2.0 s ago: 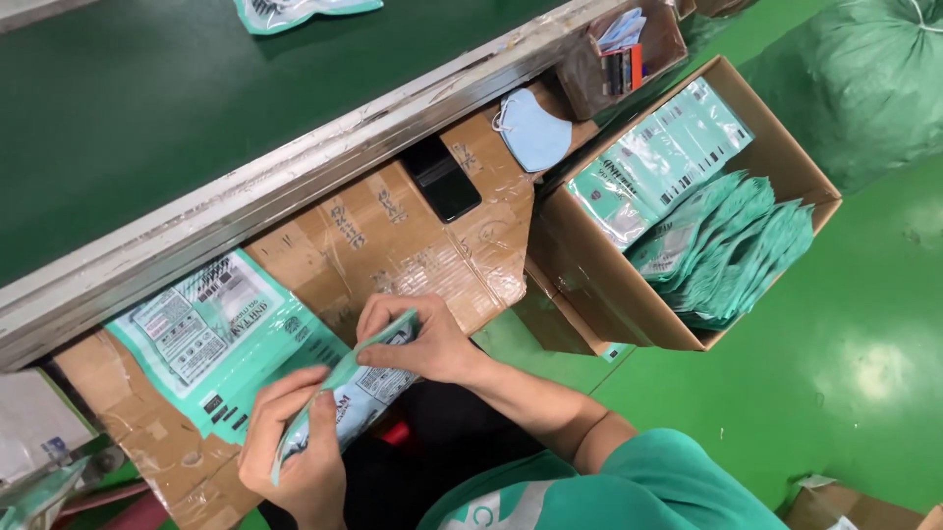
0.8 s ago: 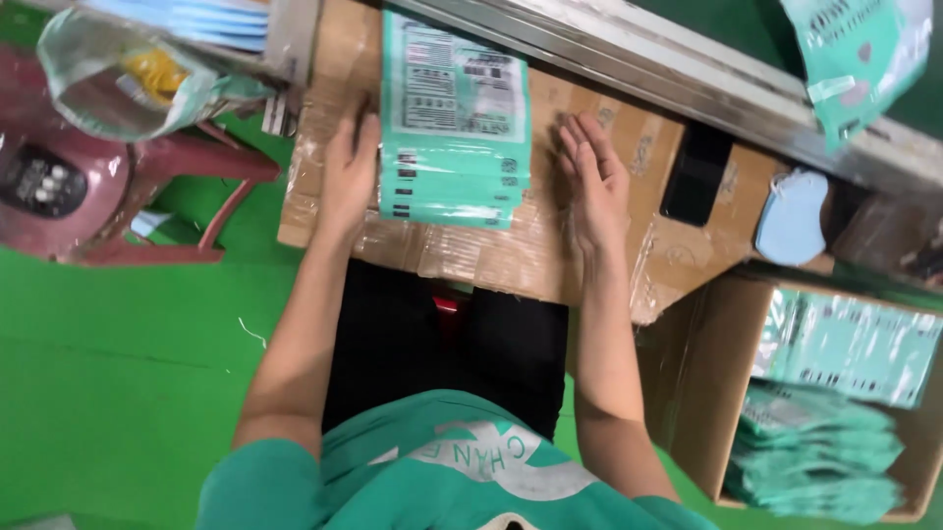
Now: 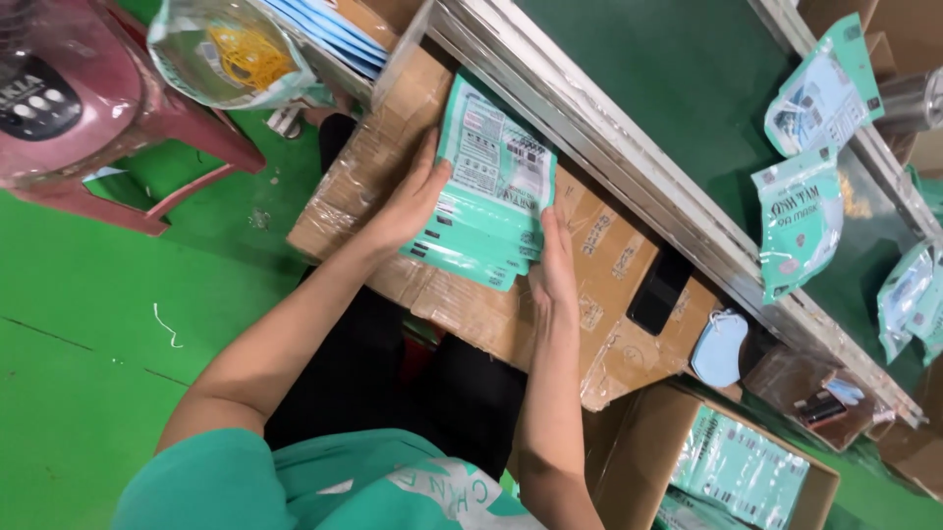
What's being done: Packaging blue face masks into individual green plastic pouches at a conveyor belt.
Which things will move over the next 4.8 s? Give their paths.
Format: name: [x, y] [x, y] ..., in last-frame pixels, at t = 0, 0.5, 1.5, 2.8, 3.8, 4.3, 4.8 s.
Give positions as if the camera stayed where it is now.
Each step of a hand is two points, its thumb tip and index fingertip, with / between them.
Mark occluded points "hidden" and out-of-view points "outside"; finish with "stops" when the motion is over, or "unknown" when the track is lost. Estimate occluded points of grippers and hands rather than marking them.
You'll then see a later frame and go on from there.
bunch of blue face masks: hidden outside hidden outside [638, 303] [634, 307] [633, 309]
left hand: [448, 161]/[433, 129] [479, 216]/[484, 157] outside [599, 20]/[622, 3] [585, 327]/[614, 250] [578, 339]/[606, 257] [579, 315]/[603, 268]
right hand: [549, 208]/[550, 188] [587, 225]/[565, 199] [601, 268]/[574, 234] [589, 250]/[581, 226] [605, 324]/[690, 295] [582, 319]/[656, 304] [619, 325]/[627, 314]

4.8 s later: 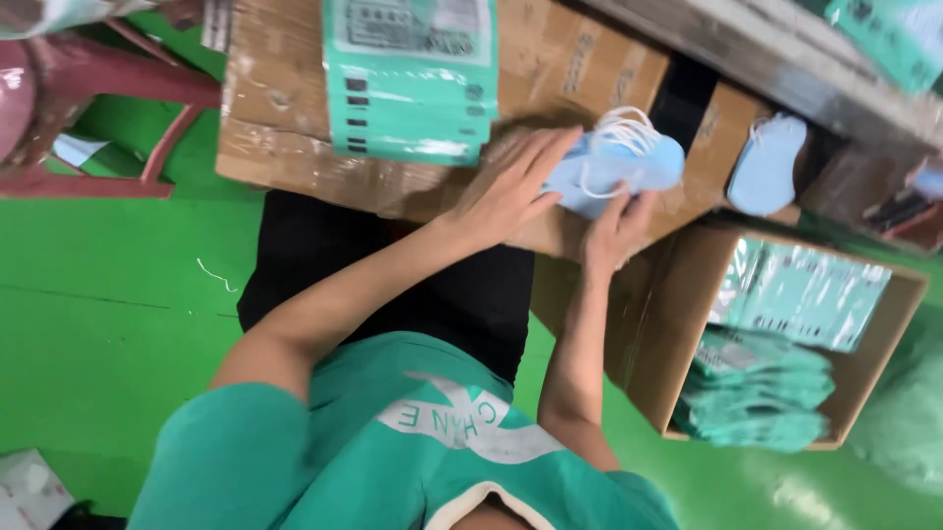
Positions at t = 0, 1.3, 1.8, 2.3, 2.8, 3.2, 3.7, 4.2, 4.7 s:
bunch of blue face masks: [616, 166] [487, 141] [476, 67] [517, 90] [533, 176] [536, 210] [508, 206] hidden hidden
green plastic pouch: [410, 32] [448, 24] outside [507, 78] [533, 146] [535, 191] [513, 190] [796, 29] hidden
bunch of blue face masks: hidden hidden outside outside outside hidden hidden hidden [588, 183]
left hand: [556, 190]/[566, 124] [454, 155]/[448, 144] [428, 85]/[404, 50] [521, 224]/[537, 211] [475, 117]/[476, 96] [496, 149]/[493, 130] [506, 158]/[504, 150] outside [571, 190]/[606, 97]
right hand: [621, 182]/[631, 163] [506, 129]/[520, 112] [502, 128]/[488, 104] [568, 153]/[586, 118] [616, 169]/[664, 135] [620, 156]/[618, 168] [544, 165]/[551, 153] [564, 105]/[590, 70] [565, 179]/[584, 150]

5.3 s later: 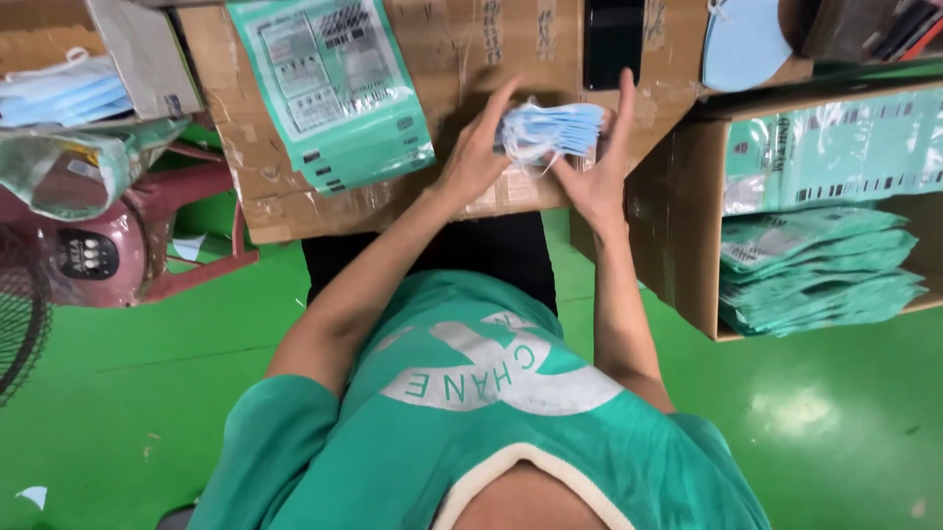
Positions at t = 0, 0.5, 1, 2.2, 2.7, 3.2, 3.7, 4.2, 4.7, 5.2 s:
bunch of blue face masks: [553, 130] [548, 149] [543, 131] [448, 158] [456, 112] [464, 48] [468, 132] [482, 185] [473, 199] [461, 198]
green plastic pouch: [324, 71] [324, 71] [324, 71] [342, 77] [382, 63] [439, 67] [453, 130] [488, 166] [475, 185] [463, 185]
left hand: [529, 155]/[519, 78] [520, 155]/[518, 104] [533, 142]/[504, 74] [387, 120]/[379, 118] [417, 127]/[397, 104] [478, 164]/[477, 147] [443, 137]/[443, 117] [422, 137]/[415, 120] [442, 147]/[438, 146] [429, 159]/[428, 157]
right hand: [533, 151]/[621, 73] [524, 167]/[600, 88] [543, 156]/[562, 112] [448, 137]/[464, 126] [468, 94]/[489, 73] [489, 117]/[480, 126] [513, 132]/[522, 109] [557, 105]/[559, 108] [508, 143]/[510, 138] [509, 152]/[513, 148]

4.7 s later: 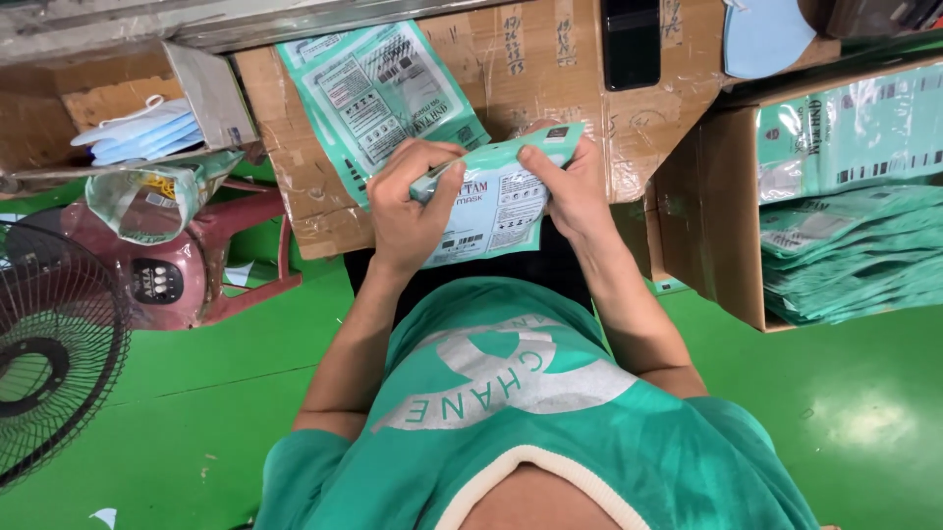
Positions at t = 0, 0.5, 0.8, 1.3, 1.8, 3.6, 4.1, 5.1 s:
bunch of blue face masks: [494, 209] [483, 209] [488, 212] [497, 168] [493, 215] hidden hidden hidden
green plastic pouch: [494, 196] [483, 197] [479, 200] [488, 162] [495, 205] outside hidden hidden
bunch of blue face masks: hidden hidden hidden hidden hidden hidden [600, 129] [550, 109]
left hand: [460, 163]/[456, 162] [447, 175]/[447, 173] [456, 184]/[453, 173] [457, 182]/[452, 150] [470, 193]/[466, 186] unknown
right hand: [524, 154]/[525, 149] [524, 162]/[529, 158] [514, 172]/[511, 162] [522, 165]/[515, 148] [510, 205]/[506, 180] [520, 104]/[512, 83] [577, 142]/[592, 101] [522, 142]/[586, 51]

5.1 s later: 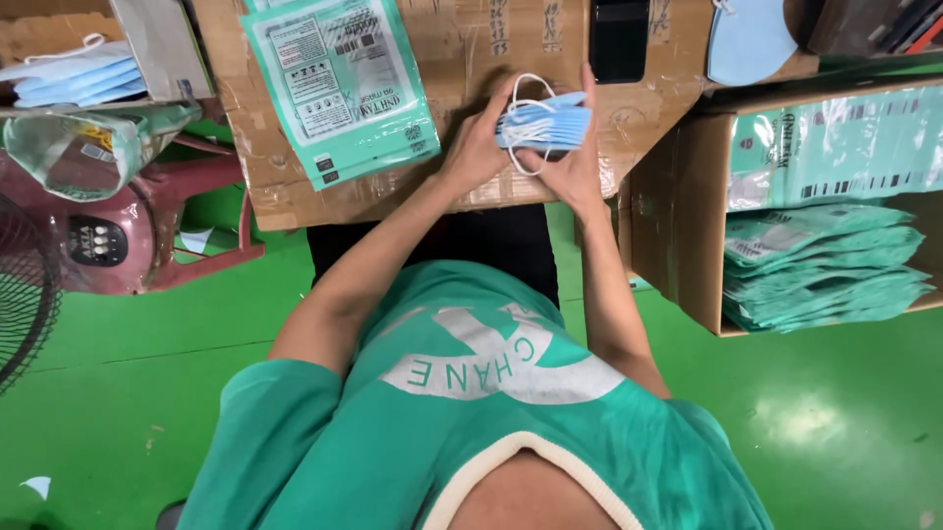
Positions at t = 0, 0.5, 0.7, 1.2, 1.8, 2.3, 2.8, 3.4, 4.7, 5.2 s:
bunch of blue face masks: [544, 125] [557, 124] [555, 112] [442, 152] [477, 140] [457, 66] [461, 137] [462, 167] hidden hidden
green plastic pouch: [333, 74] [349, 82] [361, 77] [348, 72] [424, 49] outside [473, 123] [476, 145] outside hidden
bunch of blue face masks: hidden hidden hidden hidden hidden hidden hidden hidden outside [549, 120]
left hand: [532, 162]/[516, 74] [412, 149]/[413, 134] [383, 153]/[389, 131] [395, 127]/[392, 118] [405, 128]/[364, 89] [422, 95]/[408, 60] [471, 161]/[475, 122] [404, 122]/[408, 118] outside [530, 178]/[516, 49]
right hand: [513, 156]/[586, 73] [583, 127]/[593, 104] [580, 111]/[583, 85] [458, 134]/[462, 111] [486, 120]/[498, 93] [480, 121]/[472, 97] [489, 142]/[505, 108] [537, 100]/[537, 108] [547, 82]/[560, 41] [557, 155]/[567, 111]

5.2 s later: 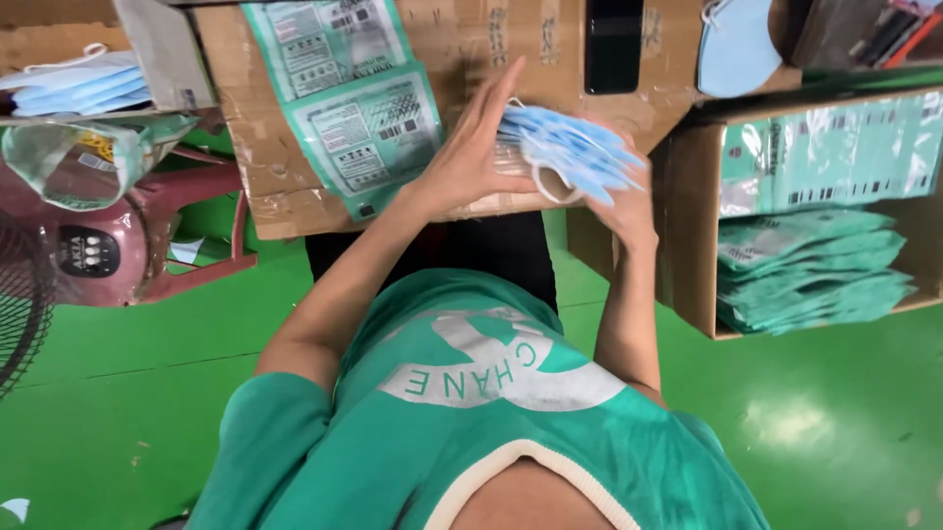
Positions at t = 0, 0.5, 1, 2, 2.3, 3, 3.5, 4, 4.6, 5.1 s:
bunch of blue face masks: [570, 150] [573, 147] [572, 144] [463, 196] [493, 196] [547, 126] [562, 57] [518, 20] [670, 163] [621, 191]
green plastic pouch: [368, 135] [368, 135] [368, 135] [385, 115] [438, 121] [469, 54] [472, 26] [468, 19] [570, 152] [554, 168]
left hand: [541, 193]/[527, 71] [540, 173]/[545, 101] [551, 163]/[542, 87] [440, 179]/[440, 166] [460, 151]/[457, 146] [478, 141]/[467, 118] [467, 125]/[463, 106] [457, 116]/[461, 99] [491, 159]/[500, 110] [420, 129]/[415, 107]
right hand: [567, 170]/[576, 127] [546, 171]/[625, 88] [550, 170]/[604, 106] [483, 176]/[496, 149] [507, 177]/[517, 168] [526, 101]/[589, 56] [514, 118]/[501, 98] [512, 118]/[501, 97] [504, 171]/[519, 147] [554, 112]/[552, 109]

